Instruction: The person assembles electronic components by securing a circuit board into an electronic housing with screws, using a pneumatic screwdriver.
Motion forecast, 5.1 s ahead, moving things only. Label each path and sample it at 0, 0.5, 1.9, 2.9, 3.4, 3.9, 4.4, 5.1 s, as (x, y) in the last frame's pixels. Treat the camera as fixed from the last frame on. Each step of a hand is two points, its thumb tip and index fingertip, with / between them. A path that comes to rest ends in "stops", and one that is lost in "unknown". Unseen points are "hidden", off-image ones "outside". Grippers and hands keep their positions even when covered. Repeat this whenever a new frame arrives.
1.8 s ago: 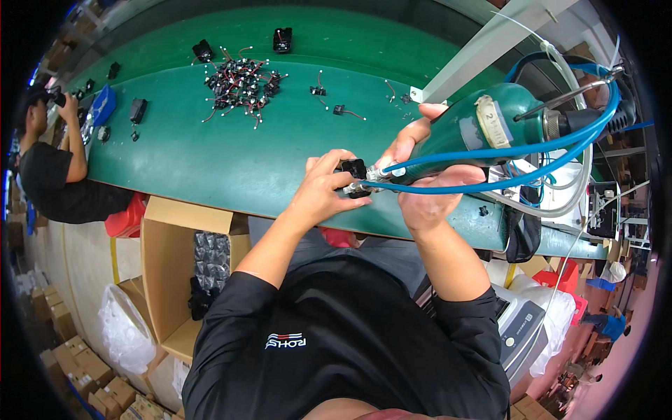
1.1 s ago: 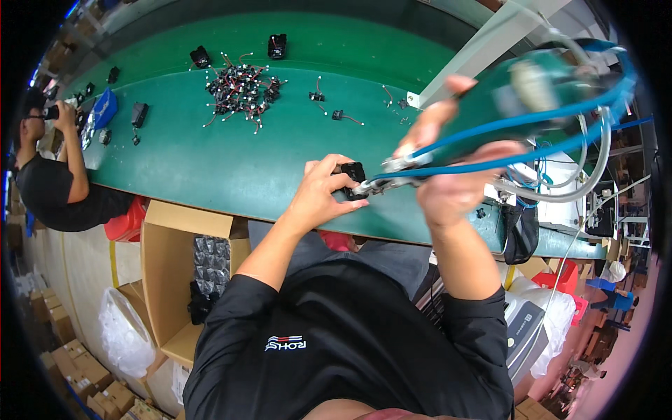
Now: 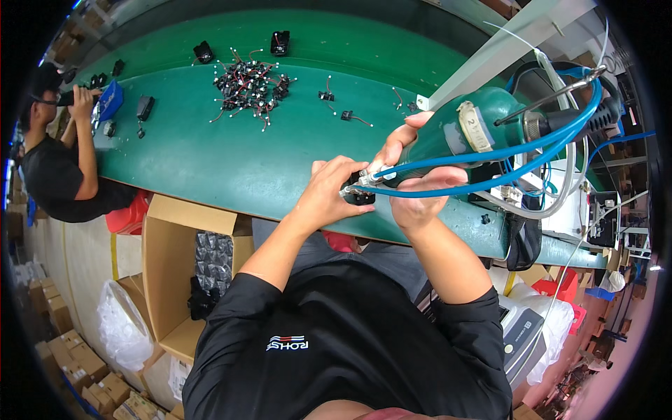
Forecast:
green pneumatic screwdriver: (462, 132) (475, 96) (546, 87) stops
black plastic housing: (359, 189) (359, 188) (350, 114) (290, 47) stops
black plastic housing: hidden hidden hidden hidden (188, 252) (323, 205) (323, 175) (352, 197)
small circuit board with wires: (348, 114) (348, 114) (348, 114) (348, 114) (349, 134) (376, 195) (387, 202) (364, 212)
left hand: (367, 210)/(367, 165) (365, 202)/(363, 161) (219, 277)/(213, 275) (229, 290)/(214, 289) (185, 256)/(175, 241) (308, 202)/(325, 174) (336, 202)/(323, 143) (356, 219)/(360, 171)
right hand: (449, 183)/(407, 117) (507, 144)/(452, 68) (364, 108)/(370, 99) (382, 132)/(390, 125) (355, 134)/(360, 132) (370, 191)/(375, 190) (384, 199)/(386, 199) (366, 211)/(367, 208)

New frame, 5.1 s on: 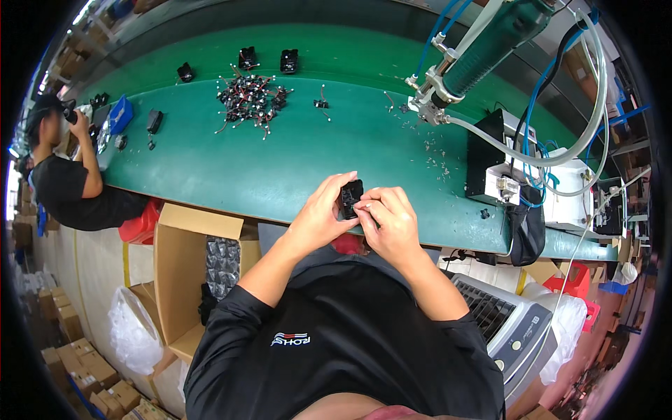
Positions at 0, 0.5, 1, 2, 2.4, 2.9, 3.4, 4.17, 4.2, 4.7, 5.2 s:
green pneumatic screwdriver: (488, 50) (488, 50) (488, 50) (488, 50) (490, 103) (450, 124) (447, 127) (442, 130) (443, 126) (440, 109) (422, 125)
black plastic housing: (350, 198) (351, 194) (360, 188) (357, 179) (357, 184) stops
small circuit board with wires: (355, 207) (354, 203) (360, 192) (355, 184) (357, 190) hidden hidden hidden hidden hidden hidden
left hand: (355, 220)/(355, 173) (357, 214)/(358, 168) (362, 204)/(364, 170) (366, 202)/(355, 181) (367, 209)/(353, 193) (369, 208)/(363, 183) (369, 208)/(363, 184) (368, 207)/(361, 185) (369, 207)/(360, 185) (370, 208)/(361, 166) (370, 211)/(362, 170)
right hand: (363, 210)/(363, 207) (360, 207)/(360, 204) (363, 198)/(366, 197) (459, 104)/(546, 86) (522, 128)/(464, 69) (463, 175)/(407, 102) (459, 174)/(403, 110) (470, 175)/(406, 111) (473, 169)/(408, 105) (483, 155)/(399, 91) (443, 164)/(384, 111)

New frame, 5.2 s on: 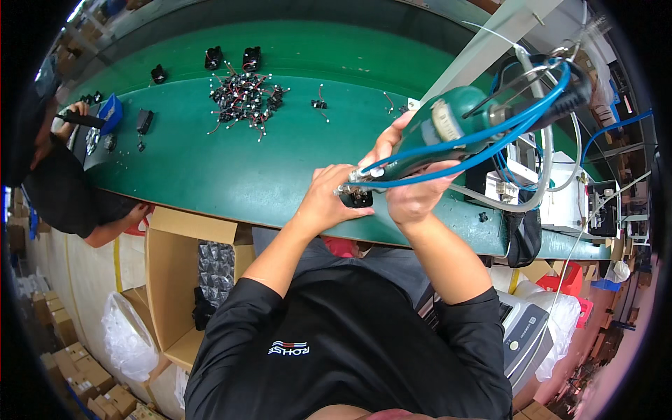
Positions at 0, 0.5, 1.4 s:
green pneumatic screwdriver: (433, 132) (503, 100) (450, 127)
right hand: (455, 174)/(390, 115) (571, 149)/(471, 59) (479, 174)/(401, 102)

